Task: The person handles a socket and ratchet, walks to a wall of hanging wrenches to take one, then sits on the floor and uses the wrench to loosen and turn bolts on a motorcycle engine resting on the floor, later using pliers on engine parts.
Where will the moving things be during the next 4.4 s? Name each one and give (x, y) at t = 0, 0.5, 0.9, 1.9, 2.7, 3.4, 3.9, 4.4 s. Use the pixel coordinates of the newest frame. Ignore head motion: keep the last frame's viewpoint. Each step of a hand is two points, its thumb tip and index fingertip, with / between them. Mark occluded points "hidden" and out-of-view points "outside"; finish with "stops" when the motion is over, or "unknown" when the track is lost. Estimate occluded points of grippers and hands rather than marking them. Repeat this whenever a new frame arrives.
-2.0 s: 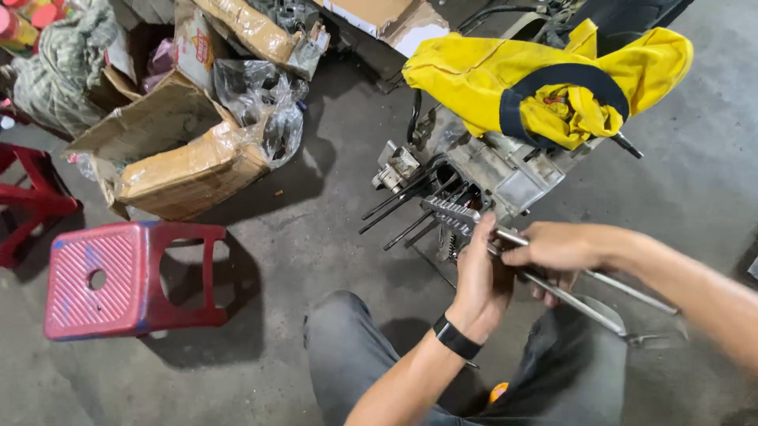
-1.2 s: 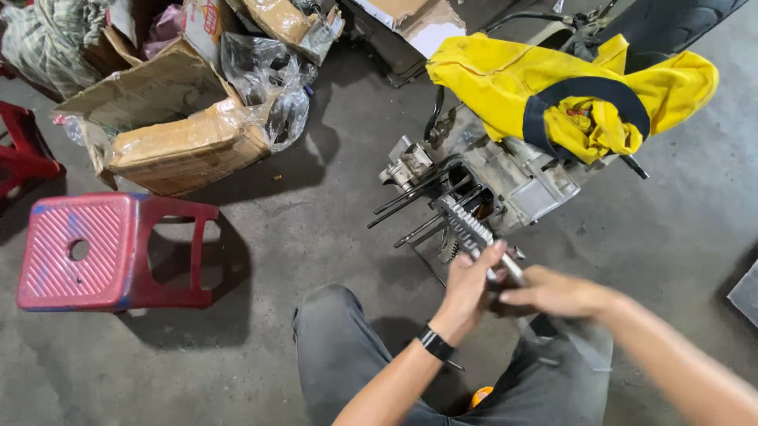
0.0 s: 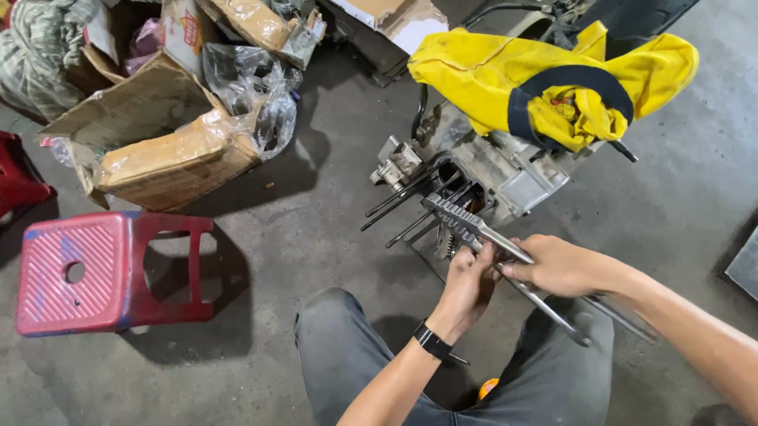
long serrated metal pliers: (521, 263) (413, 283) (360, 263) (424, 255) stops
left hand: (481, 242)/(494, 250) (414, 285)/(420, 275) (351, 271)/(348, 275) (364, 236)/(366, 225) (364, 232)/(365, 225) (365, 233)/(367, 227) (362, 236)/(364, 225) (369, 225)/(363, 224)
right hand: (506, 269)/(513, 269) (451, 317)/(441, 296) (379, 281)/(382, 279) (390, 224)/(380, 206) (389, 221)/(376, 205) (388, 222)/(376, 209) (386, 222)/(378, 209) (391, 216)/(381, 199)

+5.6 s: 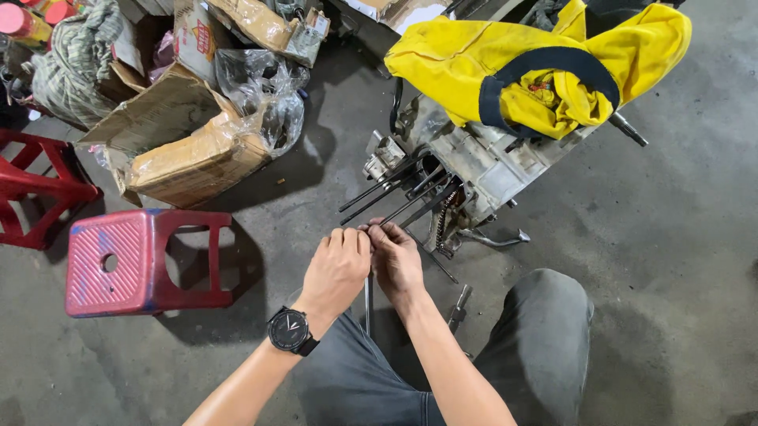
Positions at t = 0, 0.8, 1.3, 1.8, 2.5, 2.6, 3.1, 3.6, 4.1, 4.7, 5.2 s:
left hand: (359, 252)/(357, 241) (367, 248)/(362, 242) (370, 244)/(362, 239) (371, 238)/(367, 236) (364, 247)/(362, 234) (369, 244)/(366, 236) (371, 240)/(363, 244) (372, 229)/(368, 235) (374, 243)/(371, 236) stops
right hand: (375, 227)/(373, 222) (381, 224)/(377, 220) (384, 220)/(380, 222) (383, 219)/(382, 221) (383, 220)/(381, 216) (384, 218)/(381, 217) (383, 221)/(381, 219) (385, 217)/(381, 223) (392, 217)/(389, 216) (389, 217)/(388, 225) (387, 217)/(384, 221)

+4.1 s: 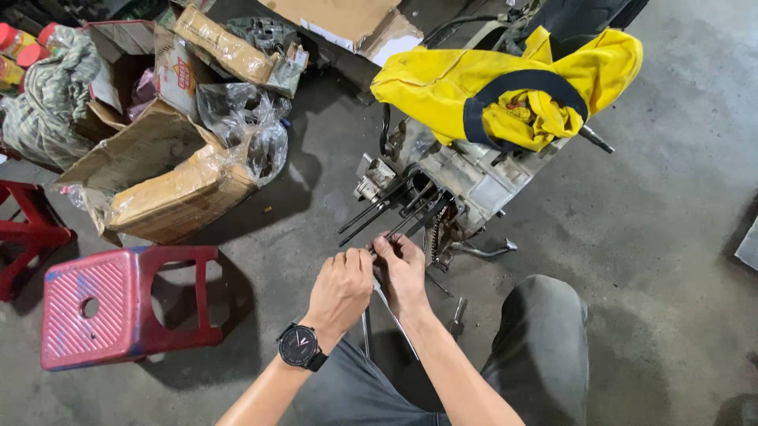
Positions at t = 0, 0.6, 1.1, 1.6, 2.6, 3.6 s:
long serrated metal pliers: (381, 311) (381, 311) (381, 311) (368, 298) (367, 313) (460, 266)
left hand: (364, 266)/(361, 260) (368, 261)/(360, 265) (367, 261)/(360, 263) (354, 288)/(346, 292) (341, 319)/(345, 312) (430, 258)/(437, 250)
right hand: (379, 239)/(376, 239) (377, 239)/(376, 247) (375, 240)/(372, 243) (392, 317)/(401, 308) (422, 340)/(412, 331) (485, 307)/(476, 290)

